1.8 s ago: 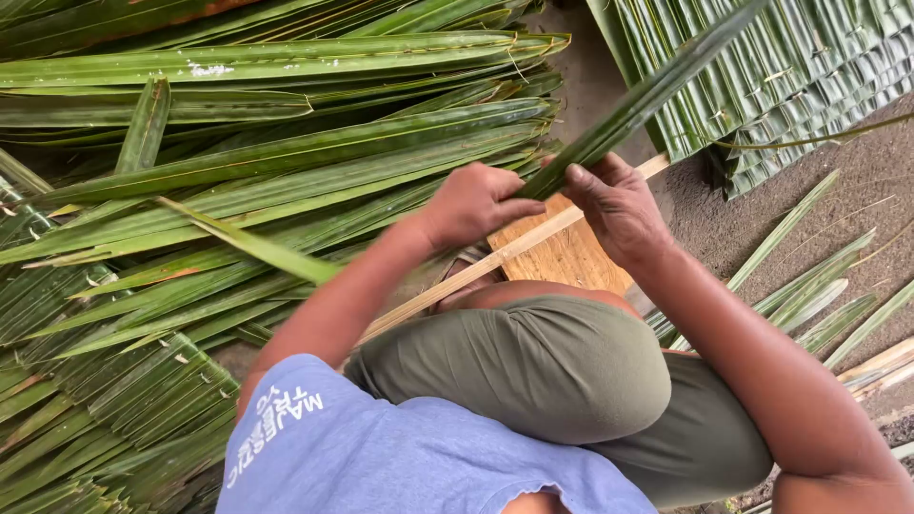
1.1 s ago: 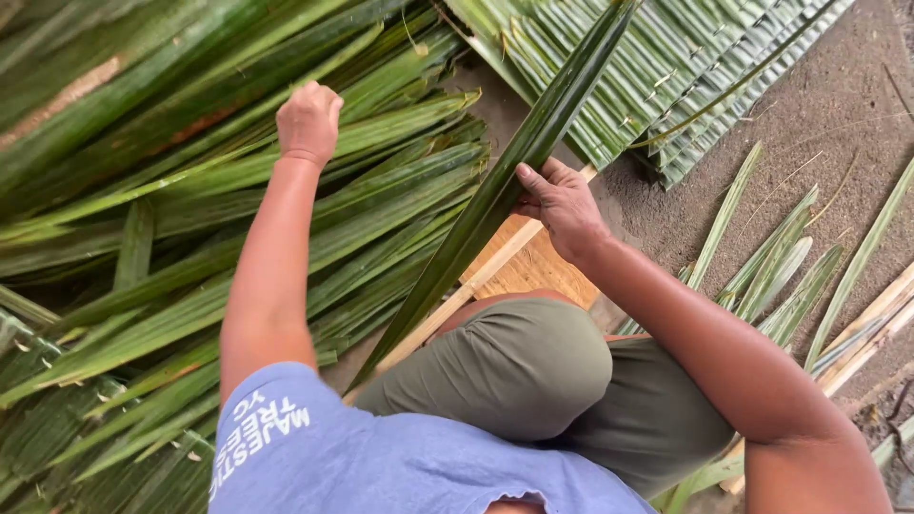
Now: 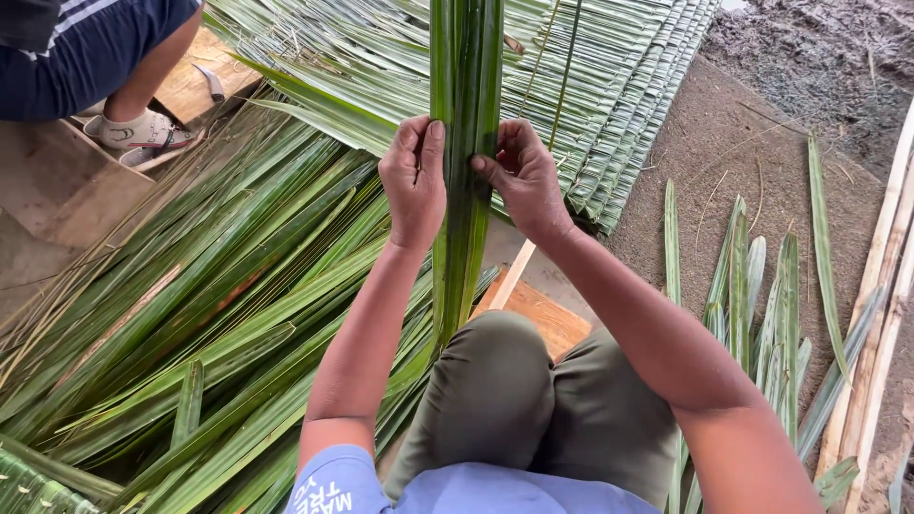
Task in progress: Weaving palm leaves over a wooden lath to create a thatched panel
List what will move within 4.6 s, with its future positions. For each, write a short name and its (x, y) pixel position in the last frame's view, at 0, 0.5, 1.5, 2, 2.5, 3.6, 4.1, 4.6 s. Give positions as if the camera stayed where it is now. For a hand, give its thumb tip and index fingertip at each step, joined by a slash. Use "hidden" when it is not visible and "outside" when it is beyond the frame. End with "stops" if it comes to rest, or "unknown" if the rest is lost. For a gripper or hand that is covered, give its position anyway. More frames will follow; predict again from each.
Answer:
pair of long green palm leaves: (464, 150) (467, 144) (467, 123) (481, 154) (537, 273) (524, 255) (552, 272) (550, 277)
left hand: (432, 124)/(445, 139) (431, 117)/(444, 135) (489, 114)/(460, 112) unknown
right hand: (473, 156)/(487, 143) (479, 153)/(493, 141) (480, 151)/(478, 137) (554, 182)/(631, 182) (542, 274)/(545, 270) (531, 261)/(537, 258) (527, 253)/(533, 248) (530, 254)/(532, 249)

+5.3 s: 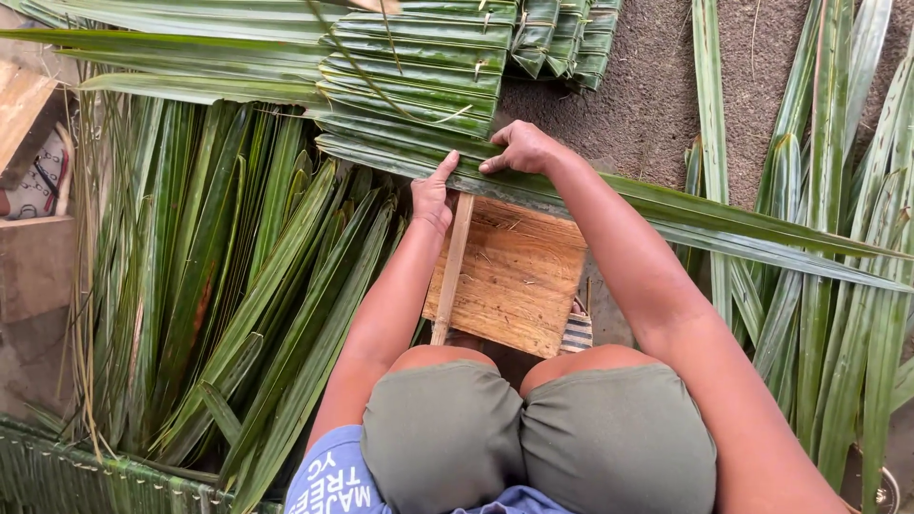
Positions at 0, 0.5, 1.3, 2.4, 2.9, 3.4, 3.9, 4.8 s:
pair of long green palm leaves: (521, 186) (517, 186) (505, 174) (495, 181) (449, 168) (360, 150) (379, 158) (387, 161)
thin stitching strip: (364, 79) (364, 79) (364, 79) (364, 79) (364, 79) (364, 79) (364, 79) (417, 76)
left hand: (462, 145)/(447, 147) (461, 146)/(443, 143) (464, 149)/(449, 146) (466, 154)/(458, 156) (445, 163)/(448, 182) (300, 136)/(269, 157) (457, 147)/(443, 151) (447, 153)/(431, 157)
right hand: (484, 166)/(488, 155) (482, 169)/(488, 156) (504, 187)/(516, 160) (475, 157)/(494, 163) (467, 159)/(474, 157) (471, 156)/(477, 155) (477, 156)/(484, 152) (484, 146)/(487, 132)

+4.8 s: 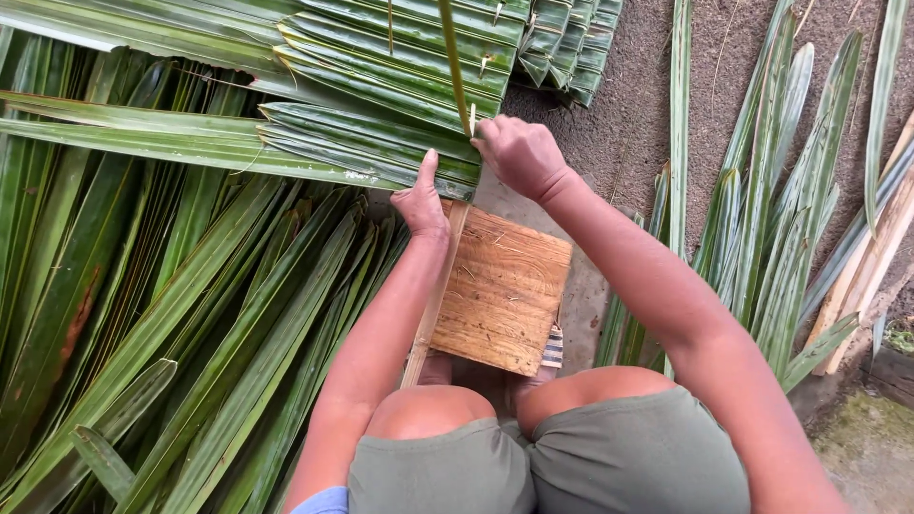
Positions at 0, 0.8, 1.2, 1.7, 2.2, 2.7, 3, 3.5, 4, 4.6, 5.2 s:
pair of long green palm leaves: (364, 150) (363, 147) (369, 144) (370, 135) (368, 131) (371, 159) (371, 145) (368, 137) (363, 127) (357, 118) (357, 116)
thin stitching strip: (454, 64) (461, 46) stops
left hand: (437, 148)/(414, 150) (436, 156)/(418, 160) (442, 139)/(426, 147) (449, 121)/(435, 136) (451, 123)/(432, 132) (446, 140)/(437, 165) (460, 131)/(445, 160) (455, 124)/(433, 136) (455, 122)/(429, 127) (444, 118)/(438, 124) (454, 117)/(434, 126)
right hand: (477, 145)/(485, 131) (464, 196)/(465, 213) (473, 174)/(468, 184) (479, 145)/(471, 152) (483, 136)/(472, 149) (458, 194)/(464, 179) (462, 183)/(468, 168) (473, 168)/(479, 153) (462, 130)/(465, 124) (452, 121)/(459, 121) (454, 118)/(459, 120)

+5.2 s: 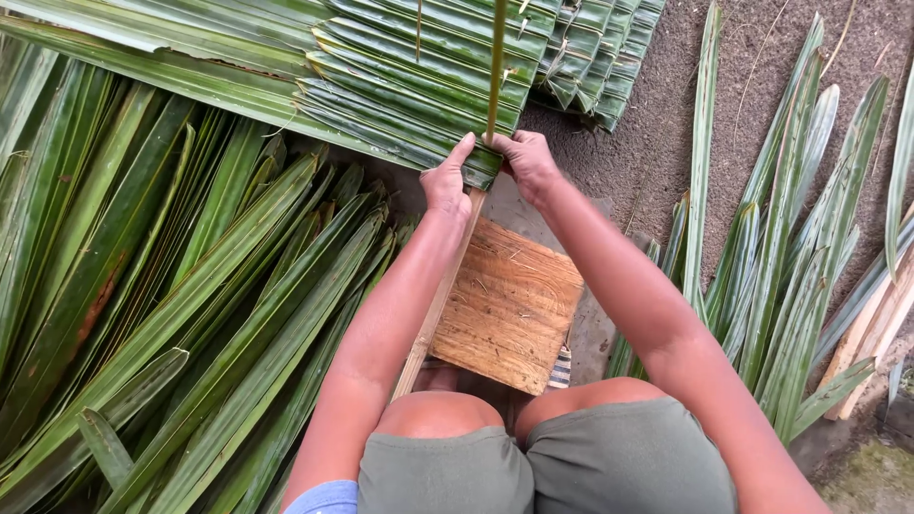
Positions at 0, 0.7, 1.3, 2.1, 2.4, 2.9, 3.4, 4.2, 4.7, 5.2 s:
thin stitching strip: (497, 64) (555, 67) (443, 273) (396, 324) (377, 346) (376, 349) (366, 354) (216, 392) (164, 401) (143, 315)
left hand: (483, 133)/(462, 140) (476, 137)/(453, 160) (474, 137)/(451, 164) (487, 131)/(472, 140) (489, 130)/(473, 140) (488, 132)/(471, 140) (489, 134)/(471, 140) (487, 129)/(470, 143) (486, 126)/(470, 148) (485, 129)/(461, 154)
right hand: (482, 135)/(486, 136) (434, 68)/(439, 46) (432, 9)/(431, 17) (487, 122)/(490, 126) (489, 123)/(492, 129) (487, 123)/(492, 129) (488, 126)/(493, 132) (476, 134)/(485, 132) (510, 143)/(508, 131) (488, 167)/(490, 168)

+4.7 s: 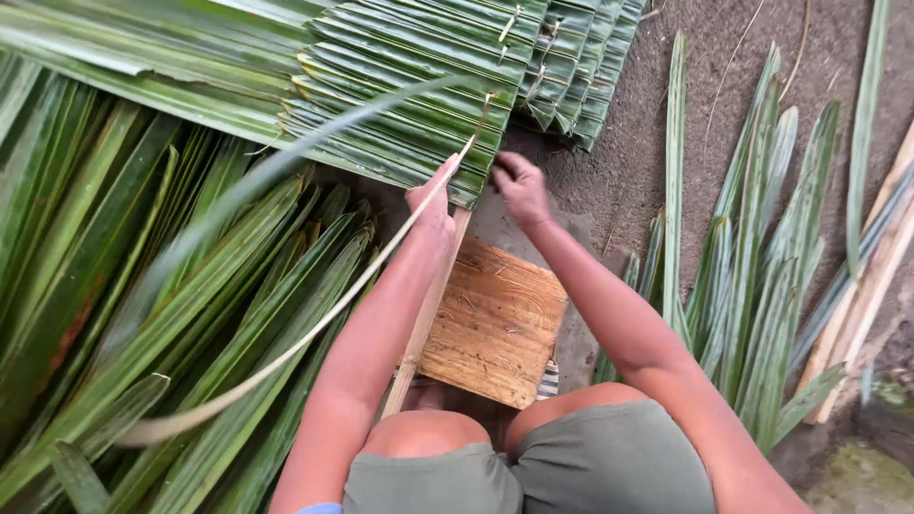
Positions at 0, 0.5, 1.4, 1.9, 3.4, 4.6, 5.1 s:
thin stitching strip: (143, 428) (122, 340) (321, 396) (174, 404) (55, 300) (492, 222) (467, 209)
left hand: (466, 148)/(451, 168) (465, 151)/(443, 174) (479, 146)/(451, 173) (474, 152)/(447, 175) (460, 154)/(443, 163) (436, 138)/(435, 159) (466, 156)/(451, 163)
right hand: (490, 163)/(488, 151) (469, 186)/(472, 186) (468, 169)/(474, 177) (476, 169)/(479, 177) outside (417, 128)/(414, 122) (472, 194)/(470, 176)

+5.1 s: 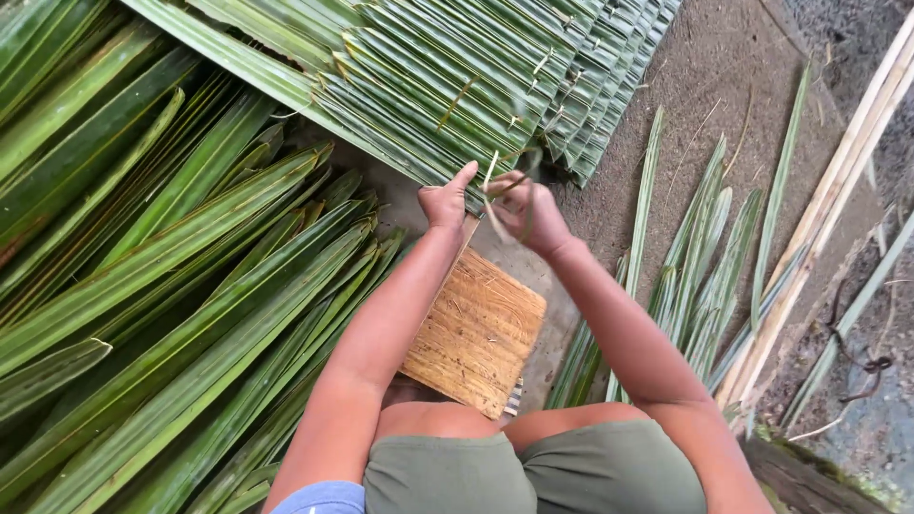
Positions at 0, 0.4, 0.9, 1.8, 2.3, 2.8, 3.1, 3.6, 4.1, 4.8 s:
pair of long green palm leaves: (386, 143) (390, 139) (401, 141) (400, 139) (387, 144) (401, 182) stops
thin stitching strip: (500, 214) (558, 256) (577, 171) (572, 231) (493, 239) (404, 298) (435, 341) (435, 324) stops
palm leaf with brown-spotted tip: hidden hidden hidden hidden hidden (210, 360) (210, 360) (217, 360) (198, 376) (271, 363)
left hand: (473, 170)/(454, 173) (477, 173)/(455, 178) (476, 171)/(462, 184) (472, 167)/(448, 164) (480, 161)/(460, 171) (375, 297)/(376, 287) (251, 329)/(226, 308) (246, 358)/(254, 358) (238, 359)/(216, 341) (267, 344)/(276, 334)
right hand: (482, 204)/(484, 187) (475, 269)/(465, 266) (477, 226)/(475, 221) (445, 247)/(446, 277) (464, 264)/(455, 283) (522, 229)/(526, 203) (485, 266)/(482, 260) (438, 308)/(439, 307) (433, 313)/(434, 313) (426, 323)/(428, 321)

